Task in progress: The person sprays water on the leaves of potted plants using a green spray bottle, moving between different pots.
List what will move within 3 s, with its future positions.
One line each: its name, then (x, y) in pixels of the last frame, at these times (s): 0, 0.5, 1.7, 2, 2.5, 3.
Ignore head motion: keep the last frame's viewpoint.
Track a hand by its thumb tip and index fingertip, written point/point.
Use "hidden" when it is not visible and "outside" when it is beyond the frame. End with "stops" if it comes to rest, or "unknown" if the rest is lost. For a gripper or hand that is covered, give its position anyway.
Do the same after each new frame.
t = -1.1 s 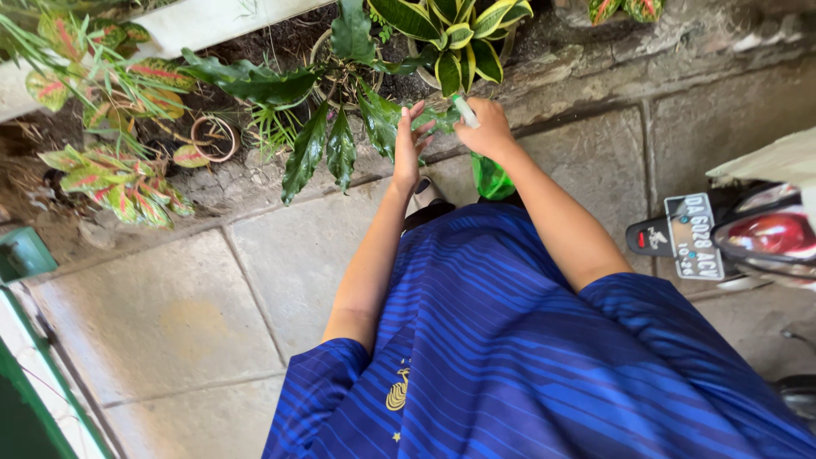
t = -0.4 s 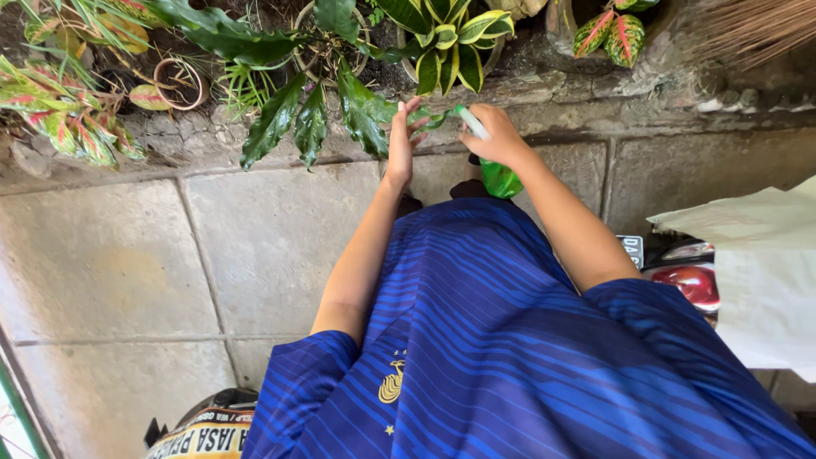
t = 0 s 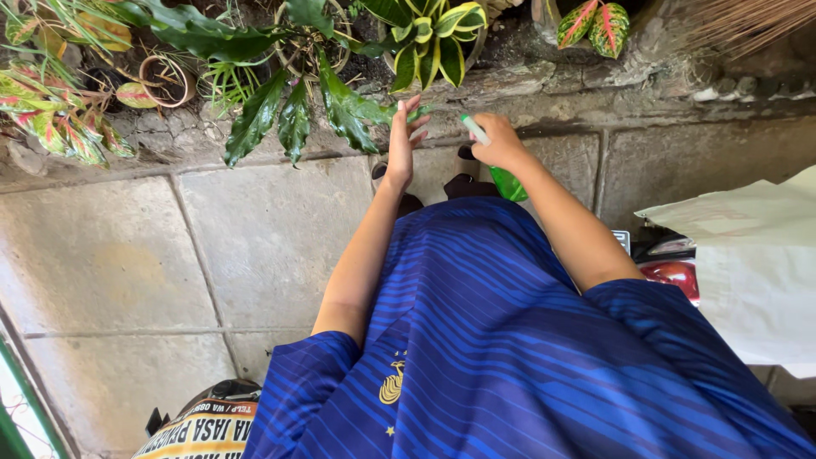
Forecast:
green spray bottle: (496, 162) (493, 162) (476, 170) (453, 177) (436, 160) (432, 174)
left hand: (398, 106)/(417, 96) (400, 108)/(418, 99) (460, 129)/(470, 129) (430, 136)/(445, 118) (319, 169)/(343, 150) (309, 190)/(331, 173)
right hand: (479, 143)/(477, 136) (478, 146)/(470, 138) (462, 151)/(454, 140) (438, 156)/(433, 150) (411, 129)/(414, 128) (405, 139)/(419, 145)

